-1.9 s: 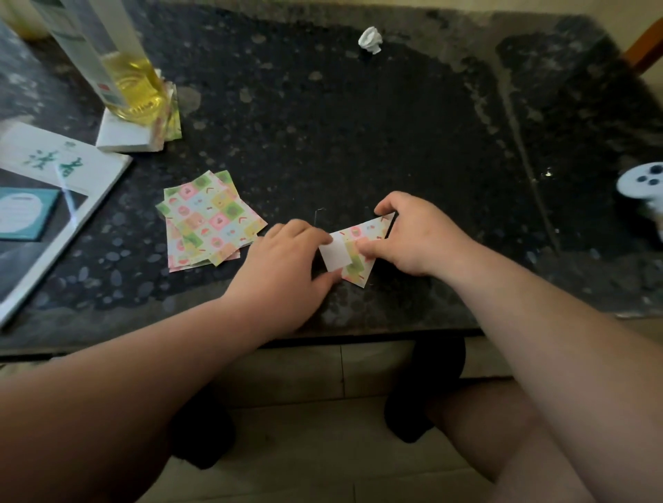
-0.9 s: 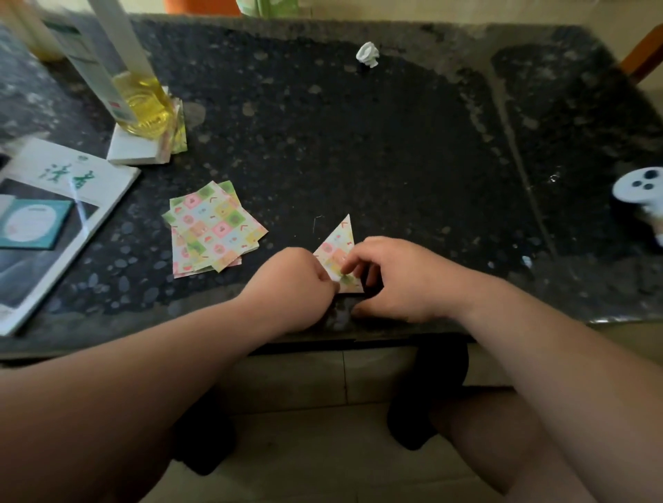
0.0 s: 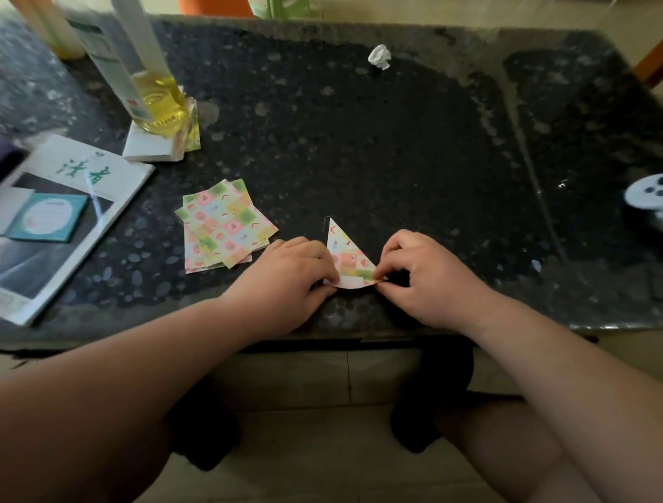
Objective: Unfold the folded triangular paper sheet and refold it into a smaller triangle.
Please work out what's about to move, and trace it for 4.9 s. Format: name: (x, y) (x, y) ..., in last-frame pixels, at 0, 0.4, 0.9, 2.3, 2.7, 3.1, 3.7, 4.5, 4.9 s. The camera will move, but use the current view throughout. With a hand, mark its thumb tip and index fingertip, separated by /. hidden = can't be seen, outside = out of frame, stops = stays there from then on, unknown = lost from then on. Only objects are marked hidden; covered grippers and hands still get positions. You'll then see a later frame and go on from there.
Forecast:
left hand: (337, 285)/(341, 280) (335, 255)/(336, 256) (338, 258)/(339, 230) (391, 360)/(366, 275) (387, 360)/(363, 277) (391, 356)/(365, 272) (401, 359)/(374, 272) (385, 379)/(372, 272) (354, 346)/(332, 257)
right hand: (373, 282)/(369, 277) (373, 281)/(371, 279) (370, 272)/(380, 289) (367, 275)/(378, 298) (368, 275)/(378, 297) (365, 274)/(376, 296) (375, 282)/(390, 291) stops

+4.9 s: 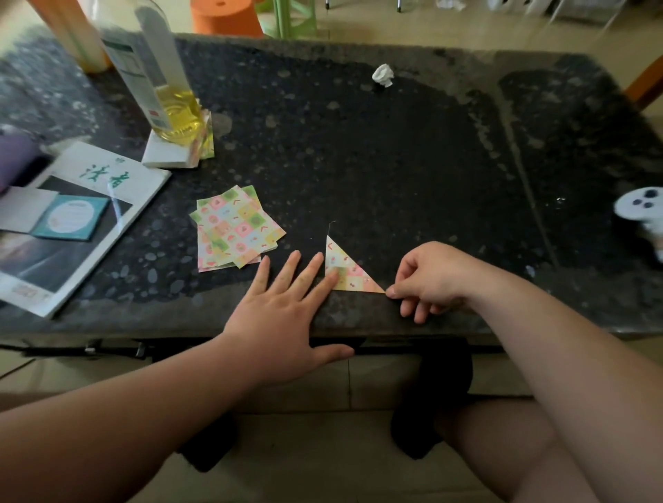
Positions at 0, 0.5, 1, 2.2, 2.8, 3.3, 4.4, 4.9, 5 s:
pink and green patterned paper sheet: (347, 272) (340, 271) (335, 192) (319, 199) (315, 205) (329, 194) (340, 237) (349, 228) (351, 228)
left hand: (356, 342)/(336, 259) (336, 295)/(315, 246) (337, 190)/(338, 204) (296, 183)/(314, 189) (311, 189)/(318, 197) (312, 208)/(299, 196) (328, 197)/(326, 194) (315, 207)/(333, 199) (309, 205)/(329, 200)
right hand: (386, 289)/(394, 290) (347, 284)/(350, 276) (326, 240)/(325, 250) (343, 210)/(341, 169) (339, 228)/(327, 194) (347, 225)/(335, 216) (342, 181)/(370, 153) (354, 202)/(335, 196) (356, 202)/(332, 196)

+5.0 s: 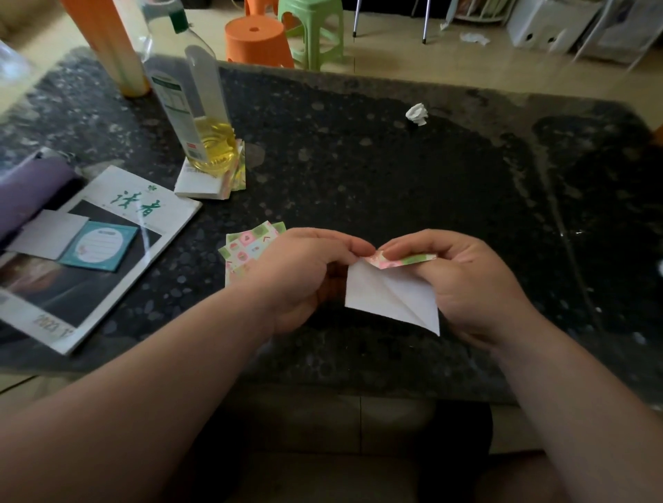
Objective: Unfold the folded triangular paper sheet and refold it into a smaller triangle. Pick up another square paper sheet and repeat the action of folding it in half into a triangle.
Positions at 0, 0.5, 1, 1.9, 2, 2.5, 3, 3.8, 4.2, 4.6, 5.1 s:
pink and green patterned paper sheet: (395, 289) (384, 292) (386, 309) (369, 295) (370, 296) (376, 308) (373, 309) (396, 316) (413, 327) (437, 301) (429, 301)
left hand: (349, 259)/(373, 257) (369, 261)/(356, 243) (375, 264)/(384, 270) (369, 259)/(369, 261) (374, 264)/(372, 267) (381, 258)/(388, 278) (383, 262)/(381, 274) (374, 277)/(382, 282) (374, 294)/(378, 301) (339, 274)/(362, 246) (396, 282)/(394, 277)
right hand: (400, 261)/(378, 257) (384, 256)/(388, 249) (383, 264)/(379, 268) (371, 280)/(407, 304) (372, 282)/(409, 304) (376, 274)/(379, 284) (382, 271)/(380, 283) (381, 274)/(382, 283) (391, 284)/(393, 293) (428, 260)/(430, 269) (398, 281)/(403, 269)

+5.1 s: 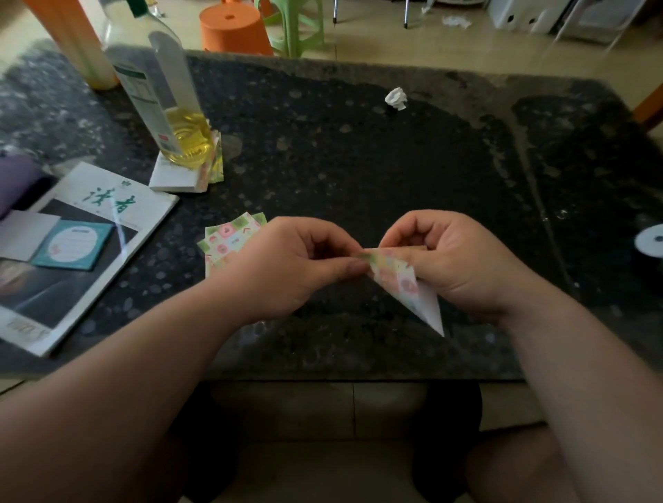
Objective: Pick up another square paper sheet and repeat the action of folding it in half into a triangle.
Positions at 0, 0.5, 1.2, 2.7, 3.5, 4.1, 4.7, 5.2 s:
pink and green patterned paper sheet: (404, 282) (382, 246) (381, 235) (361, 236) (363, 241) (369, 230) (381, 213) (356, 239)
left hand: (369, 265)/(369, 260) (351, 242)/(335, 230) (354, 248)/(346, 227) (362, 259)/(366, 266) (364, 269)/(360, 278) (372, 254)/(374, 267) (365, 226)/(324, 279) (344, 197)/(375, 257)
right hand: (373, 264)/(378, 252) (391, 231)/(369, 239) (376, 230)/(386, 240) (363, 251)/(367, 242) (405, 238)/(422, 248) (370, 240)/(373, 253) (383, 225)/(374, 232) (369, 244)/(355, 231)

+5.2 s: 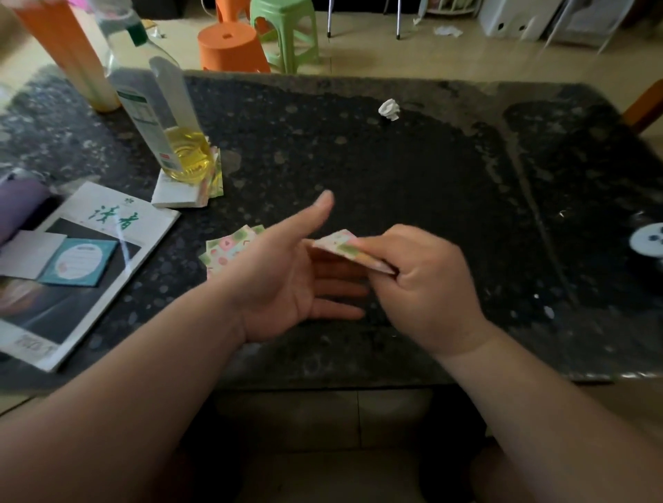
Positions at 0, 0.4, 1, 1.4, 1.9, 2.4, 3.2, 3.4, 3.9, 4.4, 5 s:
pink and green patterned paper sheet: (350, 249) (343, 283) (321, 282) (329, 292) (343, 246) (367, 233) stops
pink and green patterned paper sheet: (230, 249) (230, 249) (230, 249) (230, 249) (230, 249) (230, 249) (199, 269) (199, 268) (157, 244) (344, 297) (380, 303)
left hand: (338, 210)/(370, 266) (340, 256)/(343, 286) (325, 253)/(319, 269) (354, 263)/(323, 278) (325, 250)/(316, 242) (258, 265)/(240, 264) (270, 308)/(244, 265) (269, 305)/(244, 264) (245, 243)/(253, 242) (329, 260)/(328, 271) (352, 293)/(355, 298)
right hand: (365, 253)/(351, 241) (367, 235)/(364, 248) (467, 175)/(460, 203) (371, 238)/(380, 261) (385, 219)/(378, 234) (352, 237)/(357, 248) (269, 270)/(275, 253) (272, 269)/(277, 246) (254, 230)/(249, 214) (394, 271)/(394, 244) (371, 324)/(370, 315)

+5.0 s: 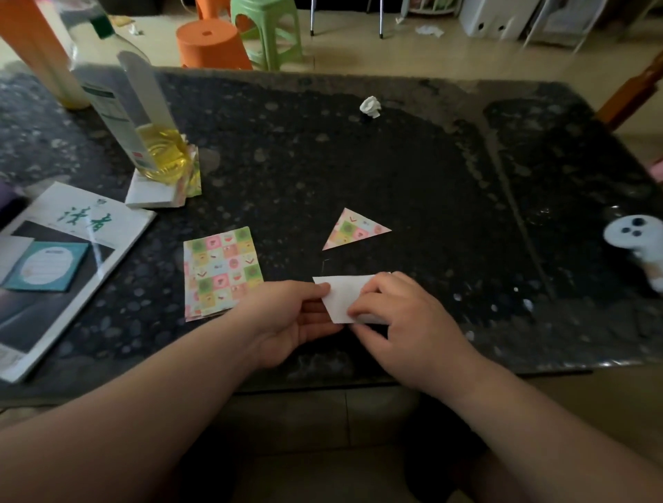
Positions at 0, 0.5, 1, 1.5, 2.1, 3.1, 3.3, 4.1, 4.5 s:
pink and green patterned paper sheet: (350, 299) (361, 298) (358, 316) (361, 312) (347, 298) (327, 300) (318, 298) (321, 295) (318, 293)
left hand: (333, 291)/(337, 296) (324, 313)/(333, 291) (331, 331)/(340, 281) (339, 290)/(337, 298) (318, 298)/(319, 295) (376, 409)/(357, 319) (374, 383)/(348, 302) (373, 366)/(347, 295) (377, 371)/(353, 297)
right hand: (352, 322)/(351, 313) (363, 302)/(363, 314) (354, 339)/(352, 305) (350, 336)/(356, 269) (355, 317)/(353, 318) (349, 295)/(357, 291) (350, 292)/(355, 291) (357, 286)/(356, 283) (358, 288)/(357, 282)

